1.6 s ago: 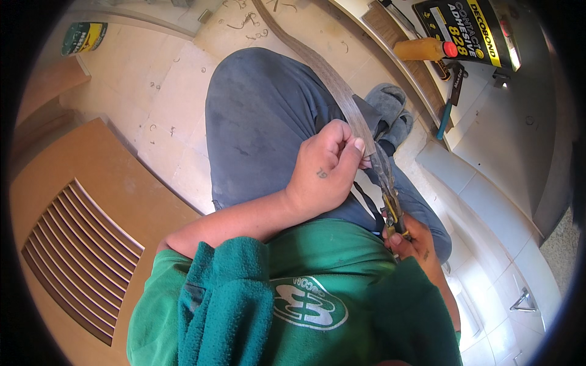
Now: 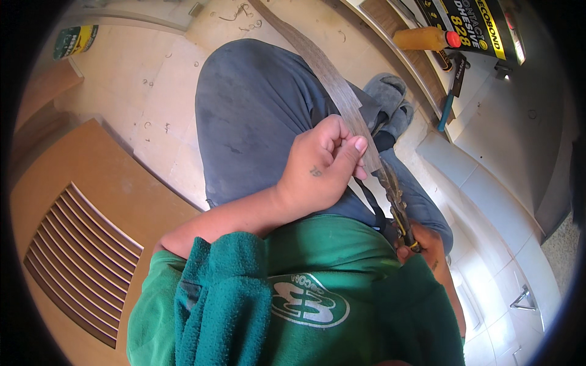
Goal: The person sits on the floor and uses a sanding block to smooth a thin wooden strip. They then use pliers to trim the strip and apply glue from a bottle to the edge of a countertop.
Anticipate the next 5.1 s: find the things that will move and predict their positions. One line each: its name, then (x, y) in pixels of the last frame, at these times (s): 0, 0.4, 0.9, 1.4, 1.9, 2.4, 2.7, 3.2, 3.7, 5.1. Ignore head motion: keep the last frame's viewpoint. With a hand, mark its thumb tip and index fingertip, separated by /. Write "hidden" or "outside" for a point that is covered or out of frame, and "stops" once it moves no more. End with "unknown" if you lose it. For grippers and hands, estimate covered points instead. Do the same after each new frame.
left hand: (360, 140)/(352, 150) (361, 138)/(351, 148) (361, 137)/(351, 148) (362, 139)/(352, 152) (363, 142)/(353, 154) (364, 142)/(355, 155) (364, 145)/(357, 155) (367, 145)/(356, 158) stops

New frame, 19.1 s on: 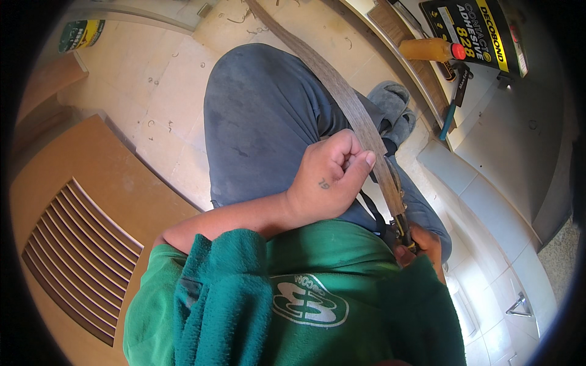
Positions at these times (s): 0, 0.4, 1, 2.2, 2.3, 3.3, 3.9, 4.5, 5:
thin wood veneer strip: (357, 113) (358, 114) (357, 110) (365, 76) (365, 75) (348, 75) (349, 75) (375, 89) (503, 262)
yellow-handled snips: (401, 217) (401, 217) (400, 213) (467, 168) (470, 164) (477, 92) (484, 92) stops
dark gray sanding block: hidden hidden hidden hidden hidden hidden hidden (460, 157) (498, 281)
left hand: (369, 159)/(355, 168) (370, 159)/(355, 168) (368, 150)/(356, 160) (353, 126)/(356, 137) (353, 123)/(357, 133) (365, 127)/(363, 117) (365, 128)/(365, 121) (385, 121)/(380, 115) (491, 269)/(494, 257)
right hand: (393, 252)/(395, 232) (394, 249)/(397, 232) (394, 246)/(398, 232) (447, 174)/(447, 163) (451, 164)/(452, 155) (461, 83)/(477, 91) (450, 76)/(461, 74) (475, 145)/(468, 130) (487, 283)/(487, 274)

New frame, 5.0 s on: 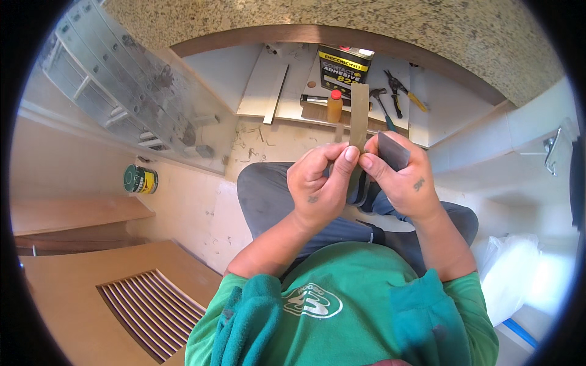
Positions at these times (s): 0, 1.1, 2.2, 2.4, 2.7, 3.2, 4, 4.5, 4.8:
thin wood veneer strip: (356, 142) (392, 162) (390, 166) (392, 168) (393, 170) (394, 169) (393, 168) (387, 173) (386, 175)
dark gray sanding block: (393, 152) (429, 162) (422, 194) (421, 193) (417, 191) (417, 190) (407, 184) (426, 178) (420, 178)
left hand: (353, 152)/(348, 147) (389, 165)/(388, 172) (385, 176)/(378, 178) (386, 178)/(380, 179) (388, 179)/(382, 179) (390, 178)/(382, 180) (388, 176)/(383, 181) (384, 178)/(383, 183) (389, 188)/(386, 180)
right hand: (362, 159)/(370, 158) (412, 156)/(406, 159) (418, 209)/(405, 172) (415, 209)/(405, 172) (409, 207)/(403, 173) (408, 206)/(404, 173) (406, 192)/(399, 172) (406, 178)/(403, 164) (400, 178)/(399, 170)

